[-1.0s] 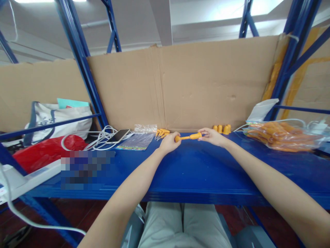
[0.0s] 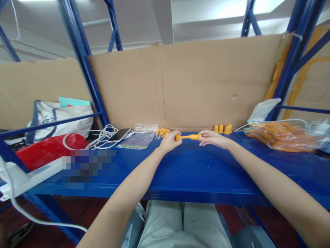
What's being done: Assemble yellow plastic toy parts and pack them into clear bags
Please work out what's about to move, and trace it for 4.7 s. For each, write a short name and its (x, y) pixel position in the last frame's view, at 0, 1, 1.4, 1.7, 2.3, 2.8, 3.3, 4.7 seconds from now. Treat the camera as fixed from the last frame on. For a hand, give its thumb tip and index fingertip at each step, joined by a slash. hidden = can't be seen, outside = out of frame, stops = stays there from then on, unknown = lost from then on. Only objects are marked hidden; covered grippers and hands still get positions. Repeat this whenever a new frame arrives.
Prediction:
yellow T-handle corkscrew: (183, 137) (182, 137) (182, 137) (182, 137) (182, 137) (182, 137) (193, 131) (202, 132)
yellow plastic corkscrew sleeve: (195, 137) (194, 136) (194, 136) (195, 136) (194, 135) (195, 136) (207, 130) (204, 137)
left hand: (179, 139)/(181, 136) (179, 139)/(181, 136) (179, 139)/(181, 136) (179, 139)/(181, 136) (178, 139)/(180, 136) (179, 139)/(180, 135) (174, 140)/(174, 133) (178, 140)/(183, 138)
right hand: (197, 137)/(196, 136) (197, 138)/(196, 135) (195, 135)/(197, 139) (195, 134)/(197, 139) (195, 137)/(197, 138) (195, 132)/(199, 139) (201, 131)/(204, 131) (205, 139)/(203, 133)

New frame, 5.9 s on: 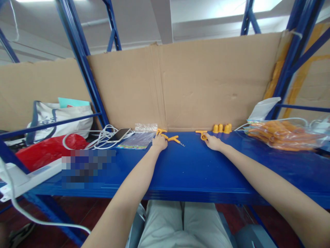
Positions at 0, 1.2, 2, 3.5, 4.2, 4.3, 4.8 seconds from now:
yellow plastic corkscrew sleeve: (216, 128) (216, 128) (215, 132) (202, 134) (200, 135) stops
left hand: (166, 140)/(165, 138) (175, 145)/(177, 142) (175, 144)/(177, 143) (175, 142)/(174, 138) (176, 142)/(177, 138) stops

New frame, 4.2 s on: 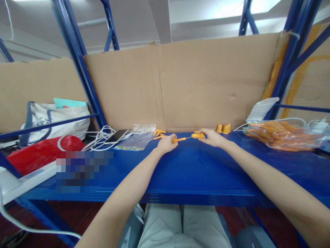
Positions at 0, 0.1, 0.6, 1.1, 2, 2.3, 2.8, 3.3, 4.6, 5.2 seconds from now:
right hand: (199, 138)/(197, 135) (200, 138)/(197, 135) (199, 139)/(195, 136) (195, 141)/(193, 138) (194, 132)/(196, 138) (193, 137)/(194, 134) stops

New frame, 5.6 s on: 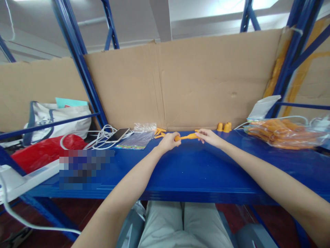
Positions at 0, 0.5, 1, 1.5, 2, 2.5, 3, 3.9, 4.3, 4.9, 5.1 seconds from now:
yellow T-handle corkscrew: (181, 138) (184, 138) (185, 139) (185, 138) (184, 139) (185, 138) (181, 137) (206, 129) (203, 130) (197, 129) (196, 129)
yellow plastic corkscrew sleeve: (193, 136) (196, 137) (197, 136) (197, 137) (195, 136) (197, 136) (193, 135) (210, 133) (205, 135) (202, 136) (202, 136)
yellow T-handle corkscrew: (160, 136) (160, 136) (160, 136) (160, 136) (160, 136) (160, 136) (160, 136) (162, 136) (167, 137) (171, 141) (174, 141)
left hand: (178, 141)/(180, 139) (181, 141)/(183, 139) (183, 142)/(184, 140) (182, 141)/(183, 137) (181, 142)/(182, 139) (182, 141)/(183, 138) (178, 140)/(179, 137) (164, 140)/(164, 136) (164, 140)/(167, 137) (169, 142)/(174, 139) (171, 141)/(173, 140)
right hand: (193, 133)/(196, 137) (198, 131)/(198, 138) (198, 129)/(197, 135) (197, 132)/(196, 139) (192, 129)/(197, 136) (197, 130)/(198, 137) (195, 132)/(195, 134) (209, 133)/(207, 131) (206, 137)/(200, 134) (203, 140)/(196, 133) (202, 140)/(195, 133)

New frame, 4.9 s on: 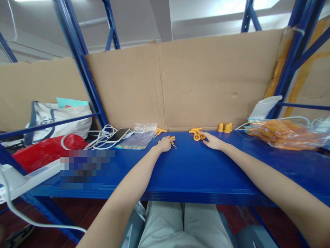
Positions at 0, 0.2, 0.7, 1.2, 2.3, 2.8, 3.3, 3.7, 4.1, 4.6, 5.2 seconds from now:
yellow T-handle corkscrew: (172, 141) (174, 141) (176, 143) (177, 143) (177, 143) (177, 142) (176, 141) (176, 138) (177, 138) (178, 138) (180, 137)
yellow plastic corkscrew sleeve: (221, 127) (221, 127) (221, 127) (221, 127) (218, 131) (221, 134) (212, 133) (204, 132) (200, 134) (199, 135) (193, 136)
left hand: (170, 143)/(175, 139) (172, 142)/(173, 140) (176, 143)/(172, 144) (176, 144)/(173, 144) (177, 144)/(174, 144) (176, 144)/(173, 143) (173, 143)/(173, 142) (173, 141)/(173, 137) (174, 141)/(174, 138) (174, 141)/(175, 137) (177, 139)/(179, 136)
right hand: (203, 140)/(197, 134) (203, 140)/(196, 133) (207, 129)/(203, 124) (216, 133)/(214, 131) (217, 129)/(217, 128) (218, 137)/(221, 138) unknown

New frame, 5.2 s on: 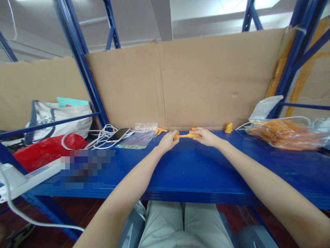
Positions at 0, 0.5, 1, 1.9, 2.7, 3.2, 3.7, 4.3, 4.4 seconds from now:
right hand: (193, 138)/(187, 135) (193, 138)/(191, 132) (192, 130)/(193, 134) (193, 126)/(194, 138) (191, 134)/(192, 136) (191, 130)/(193, 139) (191, 129)/(194, 138) stops

